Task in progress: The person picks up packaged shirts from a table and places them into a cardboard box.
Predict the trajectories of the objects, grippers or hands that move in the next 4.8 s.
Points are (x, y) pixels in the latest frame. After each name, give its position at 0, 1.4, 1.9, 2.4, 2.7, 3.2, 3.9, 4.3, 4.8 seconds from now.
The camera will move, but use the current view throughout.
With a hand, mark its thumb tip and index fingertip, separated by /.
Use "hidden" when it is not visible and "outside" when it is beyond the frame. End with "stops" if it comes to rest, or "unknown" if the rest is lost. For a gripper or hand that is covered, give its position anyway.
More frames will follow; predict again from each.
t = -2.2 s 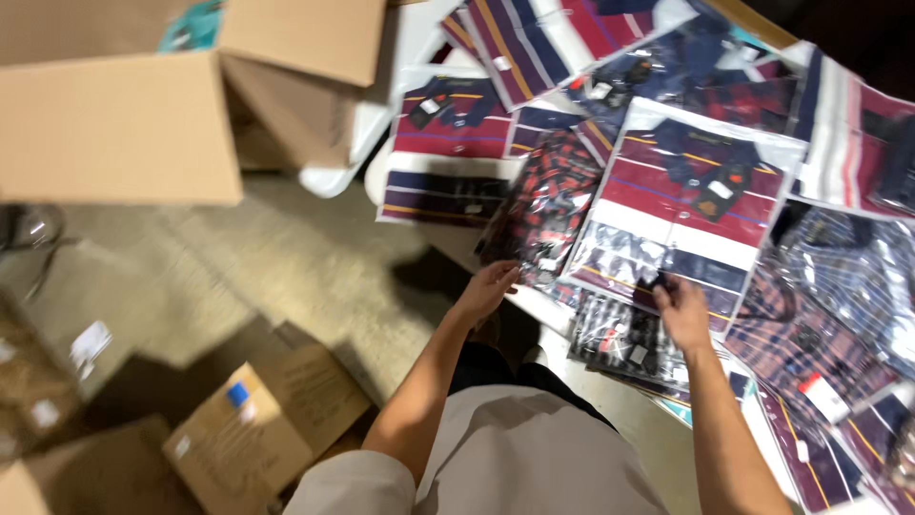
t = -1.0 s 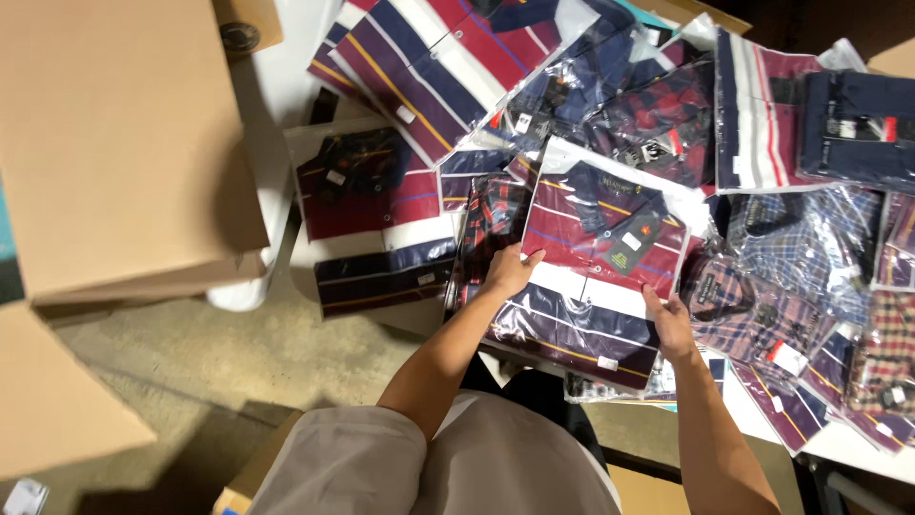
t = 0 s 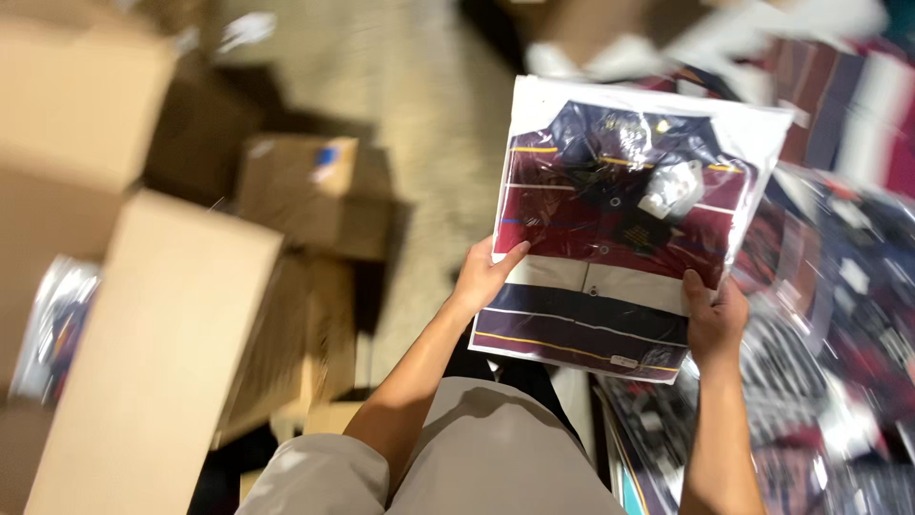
bagged maroon, white and navy striped polo: (619, 233) outside (67, 352) (104, 348) (133, 340) (88, 357) (62, 342) (62, 342) hidden
left hand: (530, 244)/(526, 248) outside (16, 399)/(23, 402) (66, 374)/(74, 373) (106, 374)/(118, 373) (88, 336)/(100, 331) (58, 287)/(77, 275) (408, 302)/(424, 298) (559, 316)/(565, 322)
right hand: (690, 274)/(694, 277) outside (46, 312)/(63, 285) (146, 317)/(160, 297) (183, 290)/(196, 280) (174, 256)/(182, 250) (222, 274)/(221, 270) (567, 385)/(562, 377) (619, 505)/(617, 501)

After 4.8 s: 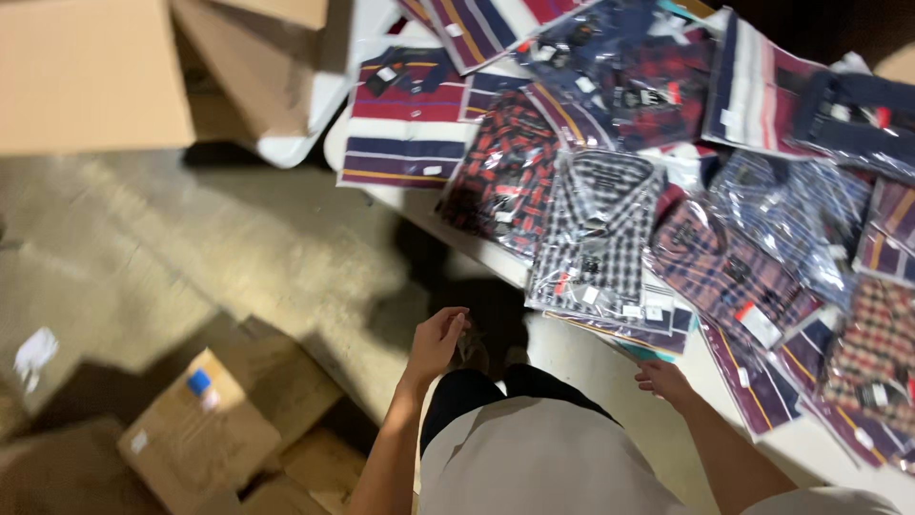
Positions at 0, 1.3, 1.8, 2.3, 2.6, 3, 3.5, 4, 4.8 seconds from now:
bagged teal polo shirt: (643, 352) (643, 352) (643, 352) (649, 355) (685, 361) (653, 449) (515, 344) (332, 296) (61, 169)
left hand: (457, 313)/(468, 310) (639, 308)/(635, 309) (610, 350)/(606, 349) (586, 336)/(573, 339) (593, 340)/(574, 343) (608, 385)/(604, 403) (429, 378)/(424, 355) (258, 349)/(258, 347) outside/(12, 227)
right hand: (642, 362)/(640, 360) (728, 414)/(718, 410) (664, 335)/(656, 338) (696, 333)/(690, 353) (718, 367)/(726, 389) (720, 493)/outside (600, 387)/(596, 363) (412, 279)/(422, 274) (140, 140)/(167, 135)

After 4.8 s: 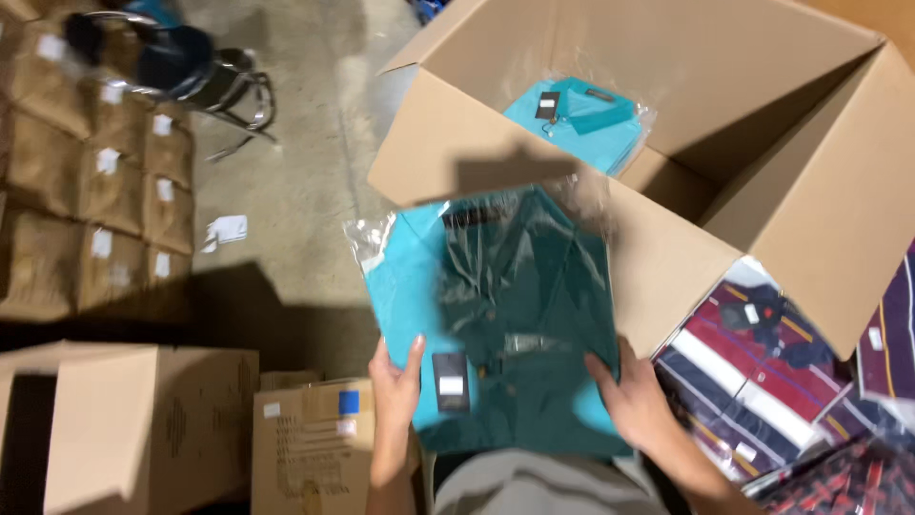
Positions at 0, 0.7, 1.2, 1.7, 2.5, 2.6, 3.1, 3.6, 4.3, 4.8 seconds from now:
bagged teal polo shirt: (497, 322) (593, 66) (581, 116) (560, 150) (567, 137) stops
bagged red and navy patterned shirt: (851, 484) (851, 484) (851, 484) (851, 484) (851, 484) (851, 484) (851, 484) (851, 484) (851, 484) outside
left hand: (418, 338)/(415, 330) (544, 36)/(529, 5) (538, 99)/(529, 84) (522, 111)/(516, 117) (618, 85)/(621, 97) (630, 77)/(641, 88) (606, 228)/(615, 247) (603, 496)/(609, 508) (750, 499)/(746, 494) (787, 489)/(765, 474)
right hand: (590, 357)/(596, 342) (649, 98)/(669, 108) (613, 161)/(616, 172) (593, 184)/(596, 208) (614, 125)/(632, 122) (629, 98)/(645, 94) (662, 356)/(673, 346) outside outside outside

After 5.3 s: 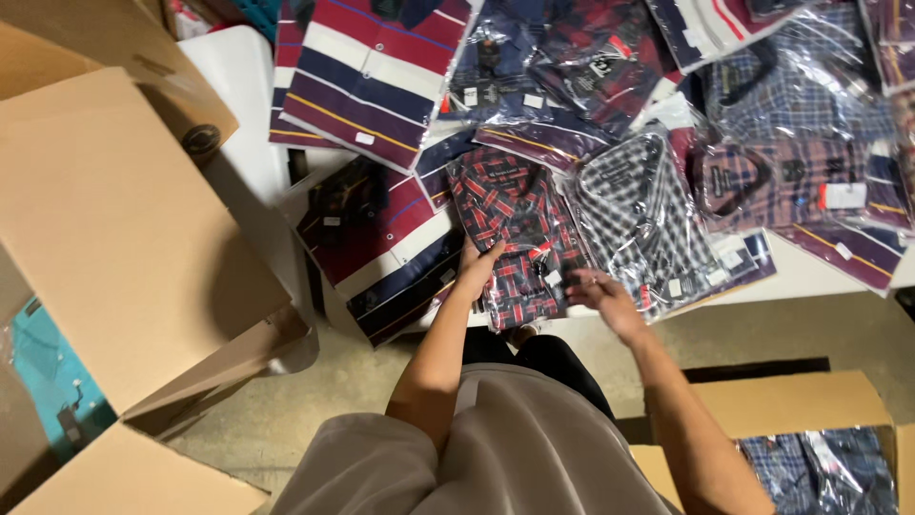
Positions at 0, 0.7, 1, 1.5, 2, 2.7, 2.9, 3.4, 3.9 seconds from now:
bagged red and navy patterned shirt: (518, 236) (489, 265) (491, 252) (607, 277) (802, 398) outside outside outside outside
left hand: (503, 244)/(486, 229) (457, 278)/(438, 266) (462, 265)/(450, 247) (570, 273)/(562, 251) (776, 377)/(755, 340) outside outside outside outside
right hand: (582, 280)/(571, 273) (530, 257)/(533, 240) (527, 254)/(539, 239) (638, 294)/(645, 296) (815, 423)/(814, 426) outside outside outside outside

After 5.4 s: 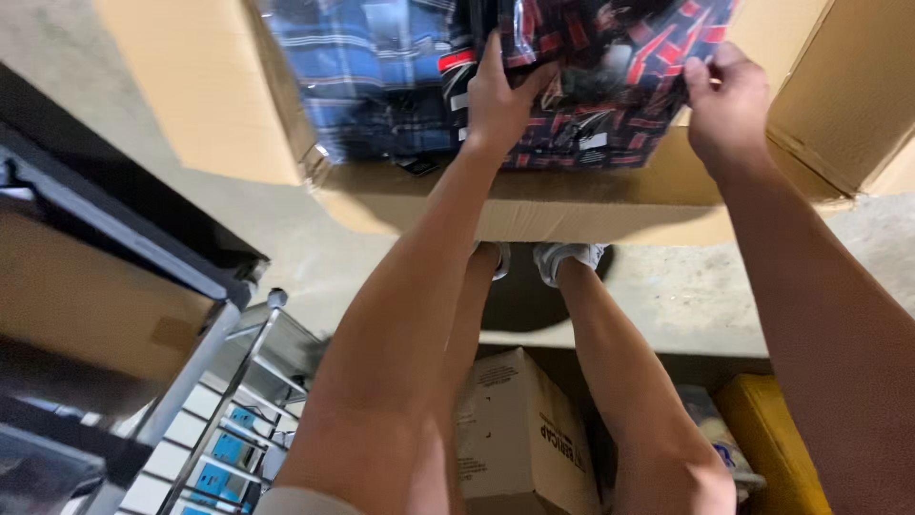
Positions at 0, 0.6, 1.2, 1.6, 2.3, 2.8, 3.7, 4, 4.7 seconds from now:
bagged red and navy patterned shirt: (608, 72) (609, 27) stops
left hand: (553, 65)/(513, 32) (496, 172)/(493, 148) (471, 427)/(479, 379) outside unknown
right hand: (693, 61)/(682, 66) (634, 151)/(626, 151) outside outside outside outside outside outside outside

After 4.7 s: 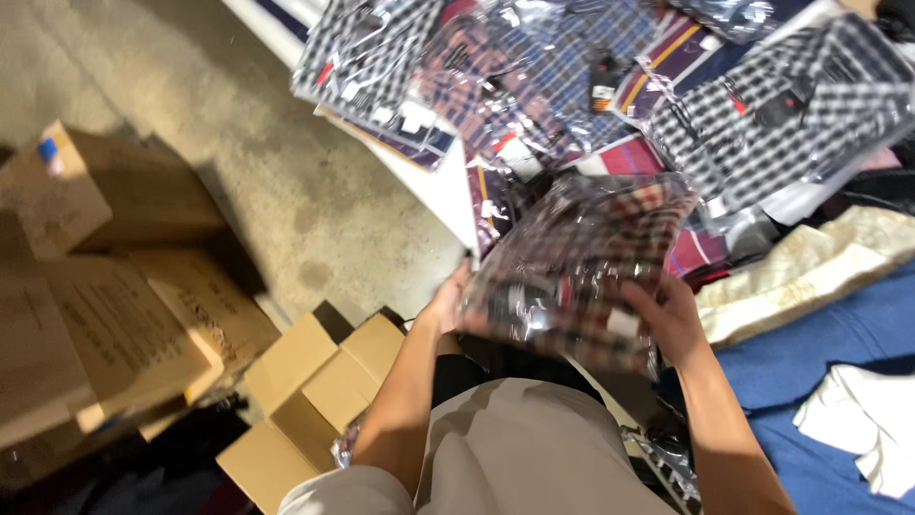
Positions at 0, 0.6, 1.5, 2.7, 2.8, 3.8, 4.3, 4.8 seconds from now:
bagged tan, red and black checked shirt: (575, 269) (374, 312) (197, 448) (314, 427) (319, 422) (341, 410) stops
left hand: (467, 256)/(486, 266) (365, 307)/(367, 292) (240, 447)/(255, 437) (347, 428)/(351, 436) (348, 421)/(351, 431) (381, 379)/(385, 376) unknown
right hand: (623, 284)/(631, 295) (418, 269)/(430, 254) (207, 390)/(218, 373) (305, 397)/(306, 395) (311, 393)/(309, 389) (362, 365)/(366, 357) unknown

